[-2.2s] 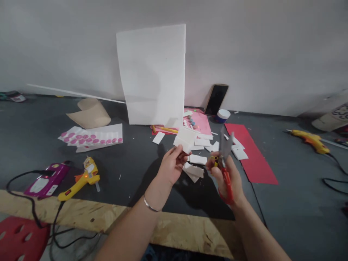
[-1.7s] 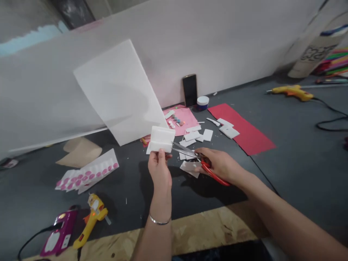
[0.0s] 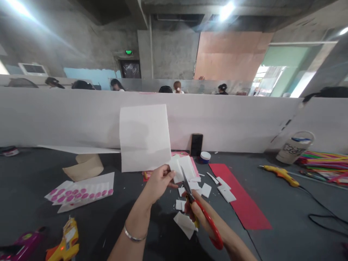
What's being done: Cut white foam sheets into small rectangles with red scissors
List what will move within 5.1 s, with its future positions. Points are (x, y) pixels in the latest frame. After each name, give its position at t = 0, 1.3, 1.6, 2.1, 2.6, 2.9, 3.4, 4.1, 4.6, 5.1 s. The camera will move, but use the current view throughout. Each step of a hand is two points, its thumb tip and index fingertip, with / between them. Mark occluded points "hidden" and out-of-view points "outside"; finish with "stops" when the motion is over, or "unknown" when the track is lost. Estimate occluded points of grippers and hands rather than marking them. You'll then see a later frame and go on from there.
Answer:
white foam piece: (181, 170) (184, 168) (184, 168) (185, 169) (185, 169) (186, 172) (187, 173) (191, 176) (190, 177) (180, 176)
left hand: (167, 170)/(164, 174) (168, 167)/(164, 156) (168, 167)/(163, 155) (169, 168)/(166, 162) (169, 170)/(168, 164) (171, 171)/(170, 166) (172, 173)/(171, 167) (177, 176)/(177, 169) (177, 176)/(175, 169) (170, 172)/(167, 170)
right hand: (178, 197)/(170, 201) (180, 195)/(174, 196) (178, 198)/(175, 198) (176, 198)/(174, 198) (176, 201)/(172, 198) (177, 199)/(173, 199) (177, 200)/(172, 198) (179, 196)/(176, 199) (178, 194)/(176, 200) (185, 188)/(178, 196)

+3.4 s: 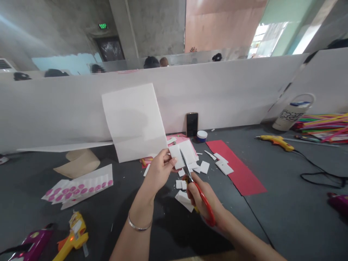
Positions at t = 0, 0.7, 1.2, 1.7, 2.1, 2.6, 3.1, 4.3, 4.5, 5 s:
red and yellow scissors: (192, 181) (194, 178) (193, 179) (193, 175) (208, 168) (208, 167) (204, 169) (205, 169) stops
white foam piece: (181, 154) (186, 156) (184, 158) (175, 158) (172, 155) (177, 155) (188, 177) (187, 170) stops
left hand: (165, 156)/(165, 150) (171, 158)/(171, 151) (171, 158)/(169, 152) (164, 156)/(161, 154) (160, 155)/(157, 155) (167, 156)/(165, 156) (174, 176)/(177, 174) (172, 169)/(168, 166) (172, 169)/(169, 163) (173, 169)/(172, 163)
right hand: (174, 181)/(170, 179) (175, 177)/(173, 180) (174, 176)/(173, 180) (180, 169)/(174, 177) (196, 157)/(186, 162) (194, 158)/(187, 161) (178, 169)/(180, 161) (179, 169)/(184, 160) (183, 163)/(185, 160) (187, 161)/(186, 162)

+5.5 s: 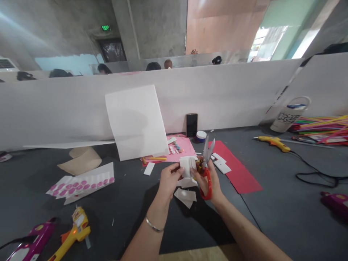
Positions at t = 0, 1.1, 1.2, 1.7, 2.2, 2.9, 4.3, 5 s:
red and yellow scissors: (205, 166) (204, 166) (203, 166) (202, 166) (202, 167) (199, 170) (203, 167) (198, 168)
left hand: (173, 167)/(172, 162) (170, 168)/(169, 158) (170, 168)/(170, 158) (176, 169)/(172, 159) (173, 169)/(171, 162) (170, 168)/(171, 164) (177, 177)/(175, 156) (178, 178)/(175, 159)
right hand: (182, 162)/(184, 159) (178, 167)/(182, 157) (177, 168)/(182, 157) (176, 168)/(181, 160) (176, 170)/(178, 160) (173, 174)/(177, 159) (177, 168)/(181, 156) (176, 170)/(179, 157)

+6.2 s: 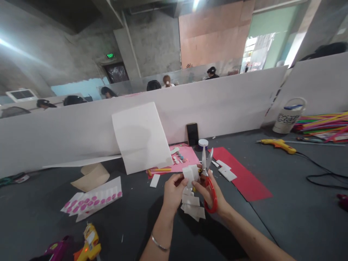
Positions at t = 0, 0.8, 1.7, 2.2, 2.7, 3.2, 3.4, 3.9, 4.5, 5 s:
red and yellow scissors: (205, 176) (206, 174) (192, 188) (194, 182) (205, 176) (205, 177) (205, 175) (204, 174) (205, 174) (192, 191)
white foam piece: (191, 175) (193, 175) (169, 163) (169, 167) (193, 174) (195, 177) (194, 175) (192, 177) (192, 176) (164, 167)
left hand: (175, 177)/(175, 173) (179, 177)/(177, 175) (155, 168)/(152, 168) (155, 170)/(155, 172) (182, 182)/(178, 183) (186, 181)/(182, 181) (184, 180)/(181, 179) (181, 181)/(177, 181) (178, 179)/(177, 179) (151, 172)/(152, 173)
right hand: (179, 179)/(183, 165) (182, 177)/(180, 167) (175, 196)/(171, 188) (177, 182)/(177, 185) (182, 180)/(177, 175) (184, 178)/(181, 178) (183, 177)/(179, 174) (182, 179)/(178, 173) (179, 179)/(182, 168) (176, 197)/(175, 194)

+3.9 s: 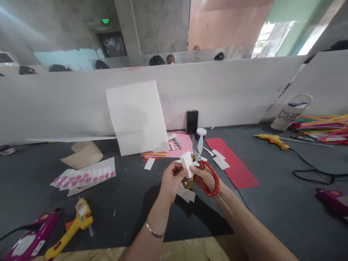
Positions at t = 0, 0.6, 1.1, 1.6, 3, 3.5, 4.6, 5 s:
red and yellow scissors: (200, 162) (201, 162) (184, 176) (187, 175) (186, 176) (187, 175) (193, 177) (193, 178)
white foam piece: (187, 163) (187, 163) (160, 152) (166, 155) (171, 159) (172, 161) (171, 171) (172, 171)
left hand: (176, 167)/(171, 167) (172, 164)/(171, 165) (146, 155)/(146, 158) (152, 158)/(152, 159) (157, 160)/(158, 159) (159, 160)/(160, 161) (158, 173)/(160, 168) (157, 174)/(160, 170)
right hand: (177, 165)/(173, 159) (174, 165)/(177, 155) (170, 180)/(168, 178) (168, 179)/(168, 178) (166, 177)/(169, 177) (167, 175)/(170, 176) (178, 183)/(175, 169) (181, 181)/(175, 171)

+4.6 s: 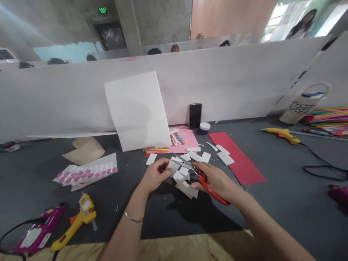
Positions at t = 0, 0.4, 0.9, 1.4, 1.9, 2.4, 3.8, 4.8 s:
red and yellow scissors: (197, 174) (196, 175) (208, 173) (223, 176) (227, 179) (227, 179) (223, 179) (203, 173)
white foam piece: (173, 167) (174, 167) (168, 165) (157, 159) (170, 163) (178, 164) (162, 161) (170, 163)
small white foam rectangle: hidden hidden (186, 168) (186, 168) (186, 169) (188, 160) hidden hidden
left hand: (160, 169)/(162, 164) (159, 170)/(162, 166) (157, 165)/(156, 163) (147, 157)/(145, 157) (158, 162)/(157, 162) (164, 163)/(164, 161) (151, 158)/(149, 157) (157, 161)/(156, 157)
right hand: (180, 179)/(177, 165) (183, 177)/(177, 167) (187, 179)/(187, 165) (209, 182)/(205, 170) (174, 178)/(176, 174) (178, 162)/(176, 162) (203, 178)/(198, 169) (183, 178)/(185, 167)

